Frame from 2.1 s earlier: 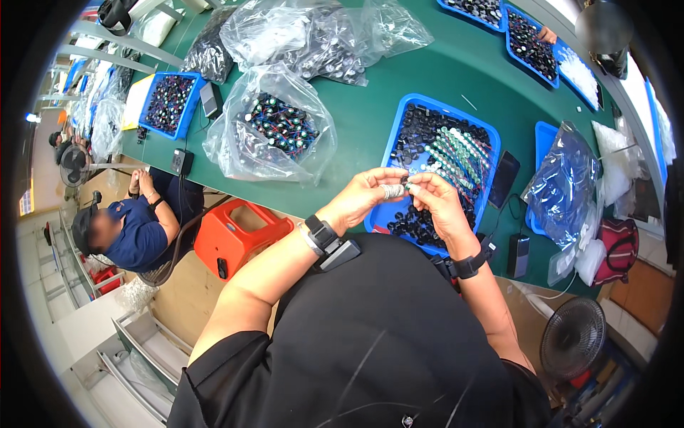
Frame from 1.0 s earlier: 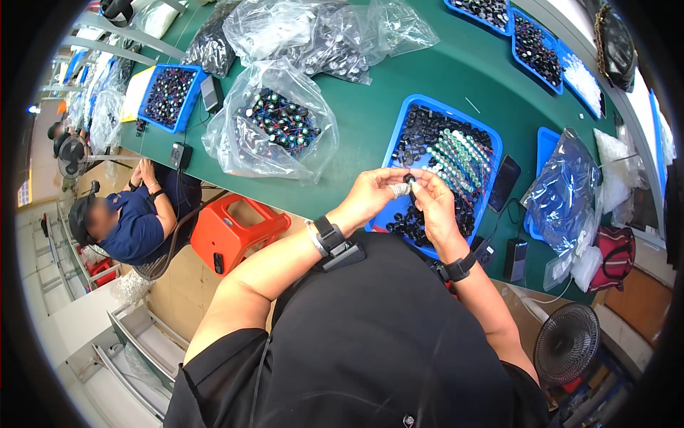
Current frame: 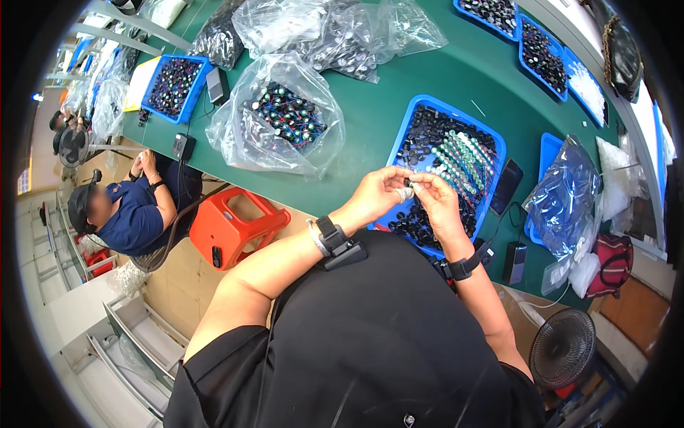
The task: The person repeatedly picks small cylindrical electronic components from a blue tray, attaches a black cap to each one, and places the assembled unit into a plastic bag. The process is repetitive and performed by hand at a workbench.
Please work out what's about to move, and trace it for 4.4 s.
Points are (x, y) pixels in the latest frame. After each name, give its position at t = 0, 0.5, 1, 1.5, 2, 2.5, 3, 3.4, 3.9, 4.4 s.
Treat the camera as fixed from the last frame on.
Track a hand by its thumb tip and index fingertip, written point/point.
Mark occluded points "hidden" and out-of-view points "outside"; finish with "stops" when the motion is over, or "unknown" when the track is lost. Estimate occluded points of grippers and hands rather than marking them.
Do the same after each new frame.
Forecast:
small black-capped wired component: (407, 183) (410, 187) (370, 189) hidden hidden hidden hidden hidden hidden hidden
small black-capped wired component: hidden hidden hidden hidden hidden (441, 196) (435, 200) (435, 200) (430, 203) (419, 195)
left hand: (409, 193)/(411, 177) (402, 188)/(404, 181) (368, 185)/(370, 182) (326, 146)/(325, 139) (388, 207)/(398, 197) (395, 217)/(400, 210) (397, 219)/(406, 213) (392, 222)/(398, 216) (397, 222)/(404, 213) (404, 182)/(413, 184)
right hand: (415, 187)/(412, 176) (409, 192)/(410, 180) (412, 187)/(421, 179) (419, 176)/(421, 169) (446, 184)/(447, 179) (442, 200)/(437, 194) (435, 203)/(431, 201) (436, 202)/(432, 201) (433, 206)/(428, 204) (428, 200)/(425, 195)

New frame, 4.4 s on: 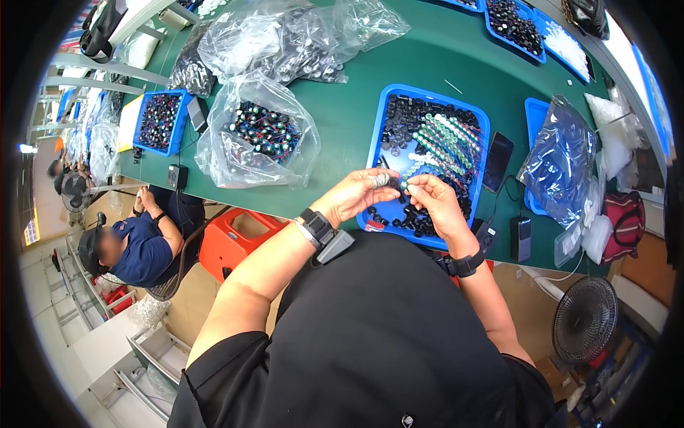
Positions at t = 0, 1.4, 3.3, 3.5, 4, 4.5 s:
black pen-shaped tool: (385, 164) (385, 164) (385, 173) (383, 171) (350, 179) (345, 175)
small black-capped wired component: (403, 185) (397, 182) (349, 174) stops
left hand: (385, 175)/(395, 175) (395, 188)/(396, 172) (345, 180)/(345, 167) (337, 181)/(337, 164) (346, 185)/(348, 170) (346, 185)/(349, 170)
right hand: (412, 188)/(408, 184) (401, 185)/(403, 185) (392, 182)/(400, 176) (393, 183)/(400, 178) (361, 187)/(364, 177) (363, 185)/(360, 177)

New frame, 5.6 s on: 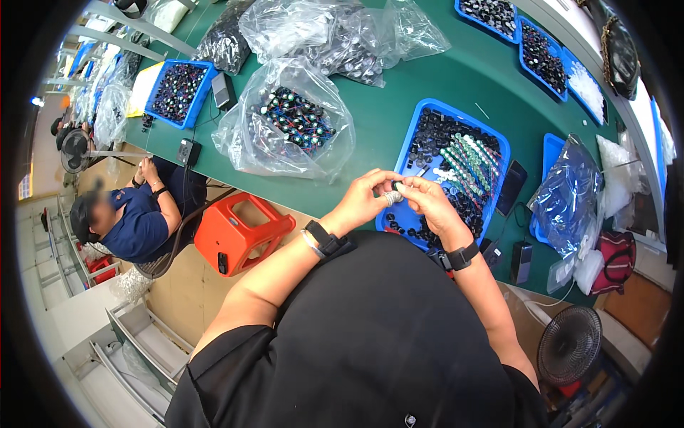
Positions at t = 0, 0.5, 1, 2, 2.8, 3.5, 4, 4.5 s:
small black-capped wired component: hidden hidden hidden (428, 196) (420, 197) (372, 184) (367, 188) hidden
left hand: (398, 198)/(401, 180) (395, 204)/(398, 189) (386, 189)/(391, 175) (412, 204)/(418, 191) (416, 207)/(420, 192) (372, 185)/(372, 181) (368, 186)/(370, 183) (290, 117)/(270, 98)
right hand: (401, 186)/(399, 190) (400, 192)/(397, 195) (445, 197)/(438, 195) (434, 196)/(430, 192) (425, 200)/(426, 193) (414, 183)/(419, 183) (406, 183)/(420, 177) (447, 175)/(454, 164)

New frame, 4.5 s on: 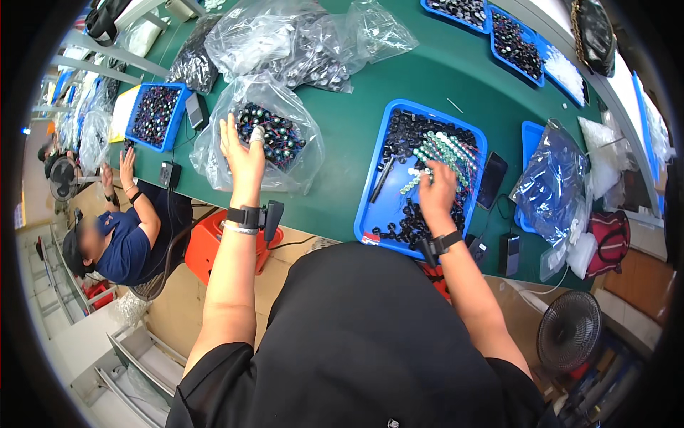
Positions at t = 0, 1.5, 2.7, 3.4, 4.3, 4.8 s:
strip of round green circuit boards: (410, 184) (410, 184) (410, 184) (410, 184) (400, 197) (410, 172)
left hand: (260, 131)/(240, 114) (384, 200)/(383, 199) (368, 176)/(366, 173) (365, 181)/(365, 181) (364, 181)/(368, 173) (371, 181)/(375, 173)
right hand: (424, 175)/(431, 163) (480, 191)/(484, 186) (487, 176)/(504, 180) outside/(393, 423) (404, 193)/(401, 191) (415, 176)/(414, 170)

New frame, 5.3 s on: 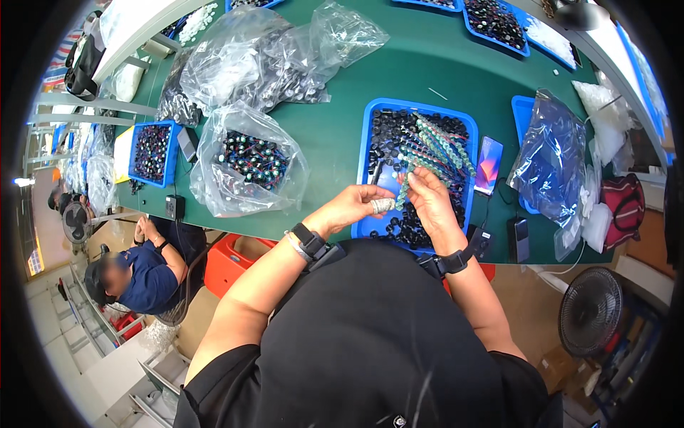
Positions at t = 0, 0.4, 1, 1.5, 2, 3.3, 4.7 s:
small black-capped wired component: hidden hidden (390, 188) (377, 194) (380, 195) hidden hidden
left hand: (390, 204)/(393, 199) (382, 200)/(386, 203) (370, 196)/(376, 179) (371, 206)/(381, 186) (377, 204)/(383, 188) (225, 157)/(211, 145) (372, 194)/(374, 180)
right hand: (413, 176)/(412, 169) (408, 185)/(412, 169) (399, 193)/(395, 187) (388, 198)/(389, 196) (390, 198)/(390, 196) (403, 205)/(409, 195) (383, 193)/(382, 189)

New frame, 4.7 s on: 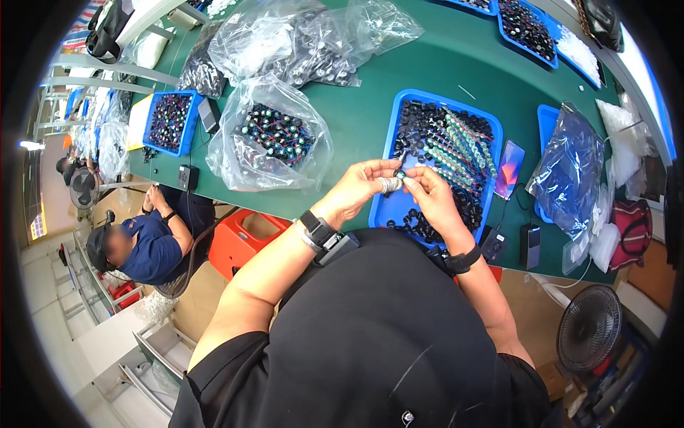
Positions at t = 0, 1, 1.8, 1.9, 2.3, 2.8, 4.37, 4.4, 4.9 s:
black pen-shaped tool: (403, 158) (403, 158) (403, 158) (403, 158) (403, 158) (403, 158) (403, 158) (403, 158) (374, 155)
small black-capped wired component: (401, 177) (271, 140) hidden hidden hidden hidden hidden hidden hidden
small black-capped wired component: hidden hidden (409, 178) (411, 174) (400, 183) (399, 184) (356, 172) stops
left hand: (397, 181)/(400, 168) (270, 138)/(270, 133) (398, 182)/(402, 171) (396, 181)/(399, 169) (393, 187)/(400, 174) (392, 193)/(397, 176) (357, 172)/(358, 169) (357, 174)/(356, 172) (355, 178)/(357, 166)
right hand: (407, 182)/(406, 178) (436, 194)/(441, 185) (407, 183)/(404, 178) (412, 183)/(406, 177) (410, 184)/(409, 178) (406, 185)/(408, 184) (407, 177)/(413, 171) (406, 177)/(413, 171) (400, 169)/(406, 170)

